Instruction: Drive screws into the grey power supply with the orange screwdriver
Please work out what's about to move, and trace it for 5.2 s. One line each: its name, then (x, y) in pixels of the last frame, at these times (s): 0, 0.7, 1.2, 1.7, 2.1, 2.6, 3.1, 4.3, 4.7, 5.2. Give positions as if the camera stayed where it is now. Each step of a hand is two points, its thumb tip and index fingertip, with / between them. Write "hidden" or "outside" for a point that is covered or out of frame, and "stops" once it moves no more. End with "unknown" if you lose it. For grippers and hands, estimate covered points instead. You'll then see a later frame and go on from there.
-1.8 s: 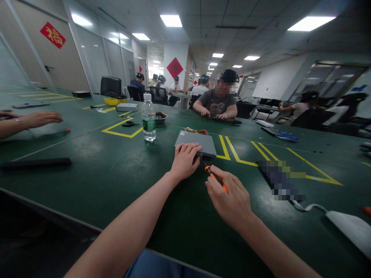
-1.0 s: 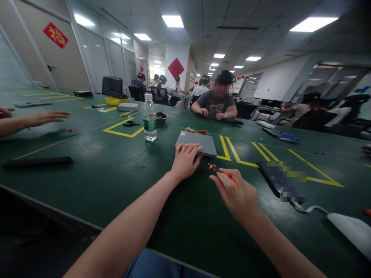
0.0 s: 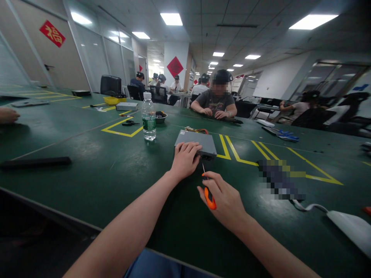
orange and black screwdriver: (207, 186) (225, 185) (223, 184) (219, 184) (217, 181) (219, 179) (221, 179) (213, 182) (216, 182) (216, 185)
right hand: (204, 188)/(205, 186) (224, 189)/(220, 184) (222, 187)/(218, 183) (217, 197)/(214, 182) (215, 200)/(213, 191) (221, 198)/(215, 187) (222, 197)/(220, 187) (209, 203)/(210, 192) (214, 202)/(209, 187) (211, 193)/(210, 189)

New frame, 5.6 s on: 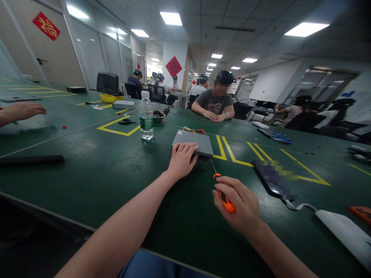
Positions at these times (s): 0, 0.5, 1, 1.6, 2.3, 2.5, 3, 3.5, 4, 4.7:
orange and black screwdriver: (220, 186) (207, 183) (201, 182) (201, 180) (199, 183) (198, 183) (206, 177) (201, 181) (201, 179) (197, 182)
right hand: (216, 192)/(214, 188) (204, 193)/(202, 187) (199, 202)/(195, 189) (203, 202)/(198, 184) (196, 205)/(190, 190) (192, 205)/(192, 190) (203, 196)/(201, 191) (196, 202)/(198, 190) (197, 201)/(197, 193) (194, 203)/(192, 189)

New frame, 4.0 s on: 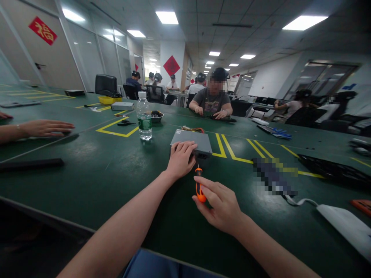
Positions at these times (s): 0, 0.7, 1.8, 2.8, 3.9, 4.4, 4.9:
orange and black screwdriver: (199, 178) (195, 180) (193, 180) (201, 177) (208, 177) (230, 177) (225, 182)
right hand: (196, 199)/(195, 192) (193, 202)/(190, 188) (191, 202)/(186, 191) (202, 188)/(199, 192) (206, 178)/(203, 181) (226, 186)/(224, 177) (222, 192)/(218, 184)

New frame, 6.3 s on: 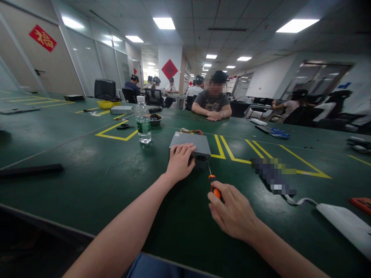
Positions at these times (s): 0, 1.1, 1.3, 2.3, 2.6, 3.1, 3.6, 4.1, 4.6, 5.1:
orange and black screwdriver: (213, 184) (211, 183) (210, 185) (215, 185) (218, 182) (219, 181) (214, 185) (208, 185) (207, 182) (199, 183)
right hand: (212, 204)/(207, 196) (212, 206)/(206, 190) (210, 205)/(209, 191) (211, 198)/(210, 192) (215, 191)/(213, 189) (217, 190)/(215, 187) (214, 191)/(210, 186) (209, 193)/(205, 186) (208, 190)/(203, 184) (200, 204)/(192, 190)

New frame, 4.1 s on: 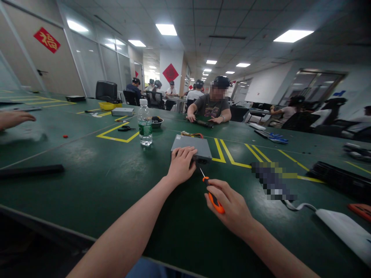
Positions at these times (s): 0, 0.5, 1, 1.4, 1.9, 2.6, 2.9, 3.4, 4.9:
orange and black screwdriver: (210, 188) (208, 185) (201, 187) (199, 187) (198, 185) (200, 185) stops
right hand: (211, 196)/(206, 190) (210, 193)/(205, 188) (201, 208)/(194, 194) (202, 212)/(192, 200) (199, 210)/(192, 197) (200, 206)/(196, 197) (200, 208)/(196, 198) (200, 207)/(197, 197) (198, 202)/(196, 194)

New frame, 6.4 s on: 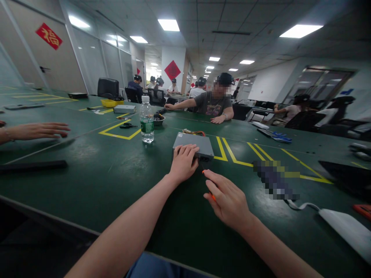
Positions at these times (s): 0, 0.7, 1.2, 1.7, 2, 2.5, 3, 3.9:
orange and black screwdriver: (208, 181) (205, 180) (208, 183) (213, 179) (214, 179) (223, 175) (227, 186) (223, 185)
right hand: (205, 196)/(203, 187) (201, 195)/(200, 186) (206, 192)/(211, 194) (211, 180)/(212, 188) (222, 175)/(214, 186) (220, 179)/(220, 175) (226, 190)/(226, 184) (223, 191)/(222, 187)

